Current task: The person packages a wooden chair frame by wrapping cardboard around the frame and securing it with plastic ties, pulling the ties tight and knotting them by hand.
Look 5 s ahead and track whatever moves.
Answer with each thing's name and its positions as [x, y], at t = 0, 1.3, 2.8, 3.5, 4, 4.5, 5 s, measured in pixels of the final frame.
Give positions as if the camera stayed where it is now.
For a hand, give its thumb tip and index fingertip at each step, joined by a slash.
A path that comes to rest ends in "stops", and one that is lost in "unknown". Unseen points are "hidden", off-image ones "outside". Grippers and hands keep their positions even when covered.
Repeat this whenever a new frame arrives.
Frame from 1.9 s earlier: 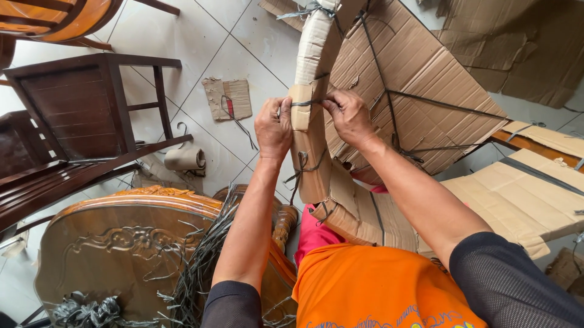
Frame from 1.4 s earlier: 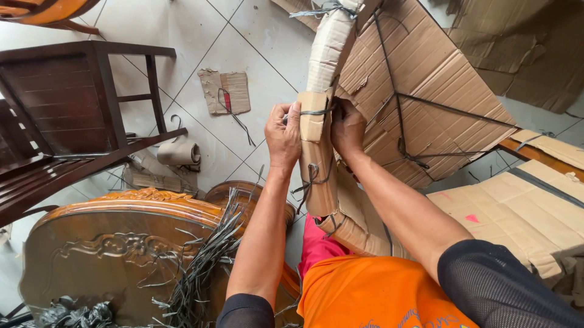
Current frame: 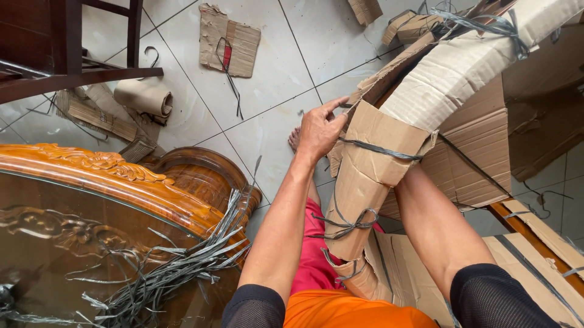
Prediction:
dark gray plastic tie: [381, 150] [400, 151] [500, 195] [497, 155] [456, 141] [465, 145] [437, 160]
left hand: [346, 117]/[348, 100] [417, 156]/[395, 164] [553, 237]/[532, 242] [451, 174]/[470, 161] [434, 151]/[438, 152] [459, 144]/[444, 158] [433, 141]/[439, 113]
right hand: [368, 126]/[362, 118] [388, 158]/[385, 170] [474, 177]/[445, 194] [506, 166]/[465, 175] [462, 170]/[463, 174] [474, 180]/[501, 152] [439, 179]/[442, 170]

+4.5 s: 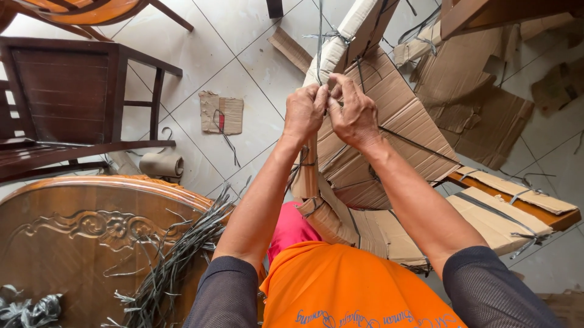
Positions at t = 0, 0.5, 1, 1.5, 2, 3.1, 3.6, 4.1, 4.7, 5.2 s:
dark gray plastic tie: [323, 84] [314, 97] [313, 108] [308, 104] [307, 107] [303, 103] [310, 101] [329, 105] [323, 91] [316, 84]
left hand: [325, 88]/[328, 103] [306, 86]/[304, 72] [304, 115]/[312, 106] [301, 107]/[310, 121] [260, 108]/[255, 118] [239, 108]/[242, 122] [297, 89]/[306, 96] [323, 85]/[324, 89] [324, 88]/[321, 107] [318, 82]/[323, 98]
right hand: [331, 98]/[330, 76] [321, 108]/[317, 100] [322, 109]/[316, 111] [316, 105]/[311, 106] [347, 106]/[346, 112] [318, 106]/[328, 120] [320, 108]/[324, 120] [350, 111]/[354, 124] [348, 46]/[358, 20] [356, 79]/[368, 47]

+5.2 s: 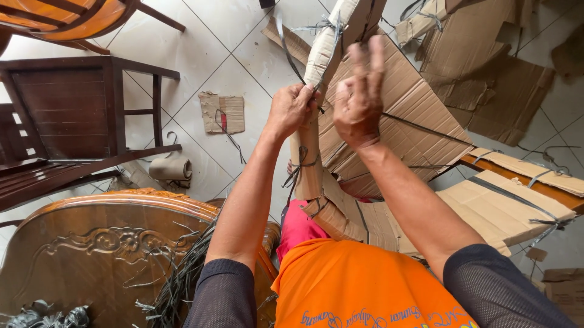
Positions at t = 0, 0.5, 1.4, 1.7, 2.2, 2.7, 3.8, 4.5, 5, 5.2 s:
cardboard-wrapped wooden chair: [379, 146] [379, 146] [379, 146] [379, 146] [379, 146] [388, 148] [397, 166] [395, 170] [381, 174] [381, 174]
dark gray plastic tie: [308, 89] [314, 99] [306, 106] [304, 105] [312, 107] [300, 184] stops
left hand: [312, 85]/[319, 100] [309, 88]/[311, 96] [297, 102]/[301, 104] [308, 110]/[305, 107] [286, 112]/[286, 116] [324, 149]/[290, 131] [309, 195]/[293, 195] [327, 214]/[303, 214] [268, 296]/[265, 287] [247, 321]/[247, 313]
right hand: [351, 79]/[358, 48] [313, 104]/[320, 84] [311, 106]/[304, 106] [307, 105]/[300, 104] [345, 107]/[343, 111] [434, 173]/[429, 165] [543, 178]/[562, 171] [547, 128]/[564, 119] [459, 139]/[451, 129] [294, 233]/[286, 228]

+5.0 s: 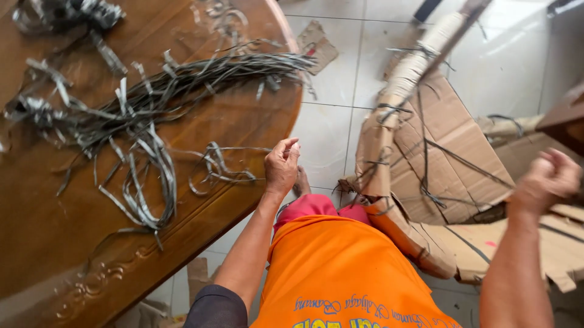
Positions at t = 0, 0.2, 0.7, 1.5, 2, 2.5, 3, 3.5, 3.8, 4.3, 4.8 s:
dark gray plastic tie: hidden hidden hidden [121, 148] [138, 149] [204, 132] [306, 83] [434, 95] [459, 76] [452, 59] [420, 61]
left hand: [296, 146]/[298, 140] [259, 149]/[262, 145] [185, 174]/[184, 169] [124, 175]/[129, 172] [169, 167]/[175, 162] [204, 140]/[208, 133] [208, 80]/[199, 95] [366, 44]/[357, 58] [417, 43]/[410, 52] [430, 22]/[422, 31] [425, 29]/[416, 39]
right hand: [542, 166]/[544, 155] [380, 113]/[377, 105] [233, 142]/[230, 135] [210, 134]/[205, 132] [153, 154]/[144, 155] [201, 88]/[198, 94] [427, 75]/[422, 73] [515, 144]/[513, 141] [503, 130]/[487, 126] [465, 101]/[450, 119] [453, 69]/[436, 82]

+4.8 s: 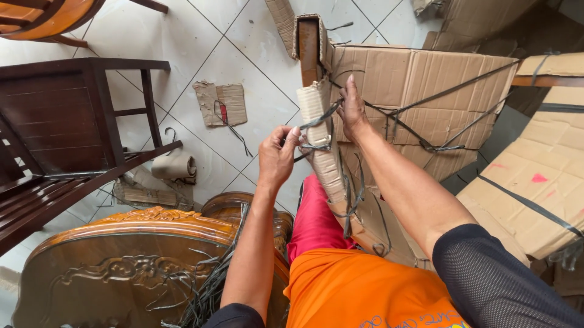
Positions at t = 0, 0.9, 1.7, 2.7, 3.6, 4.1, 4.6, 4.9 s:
dark gray plastic tie: [319, 118] [320, 137] [312, 124] [312, 99] [323, 89] [324, 97] stops
left hand: [297, 128]/[299, 137] [296, 128]/[298, 129] [273, 98]/[296, 107] [283, 92]/[303, 102] [331, 106]/[321, 120] [333, 98]/[323, 116] [329, 92]/[329, 106] [323, 88]/[324, 103]
right hand: [352, 77]/[347, 81] [315, 62]/[320, 78] [331, 81]/[331, 67] [328, 107]/[328, 110] [323, 100]/[326, 97] [344, 87]/[346, 99] [346, 94]/[353, 71] [339, 102]/[340, 98]

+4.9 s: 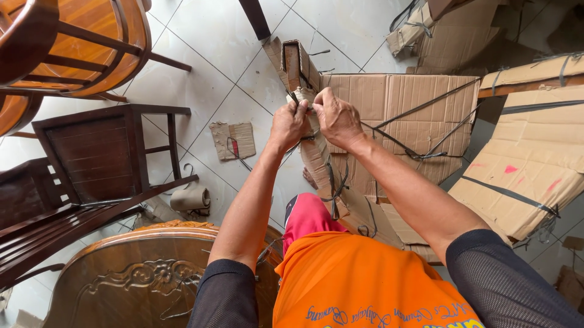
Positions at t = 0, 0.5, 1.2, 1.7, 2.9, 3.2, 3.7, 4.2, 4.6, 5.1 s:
dark gray plastic tie: [304, 106] [304, 110] [300, 110] [300, 108] [300, 112] [298, 115] [300, 121] [301, 123] [293, 124] [300, 119]
left hand: [305, 102]/[308, 114] [304, 103]/[307, 113] [299, 96]/[302, 108] [299, 102]/[295, 96] [300, 119]/[302, 123] [293, 122]/[289, 108] [303, 129]/[297, 121] [297, 129]/[297, 133] [277, 123]/[280, 127] [297, 121]/[299, 128]
right hand: [315, 108]/[316, 105] [312, 97]/[316, 122] [310, 109]/[310, 113] [302, 106]/[304, 114] [304, 116]/[309, 120] [304, 118]/[303, 122] [303, 118]/[301, 127] [305, 115]/[304, 124] [304, 113]/[303, 123] [304, 112]/[303, 119]

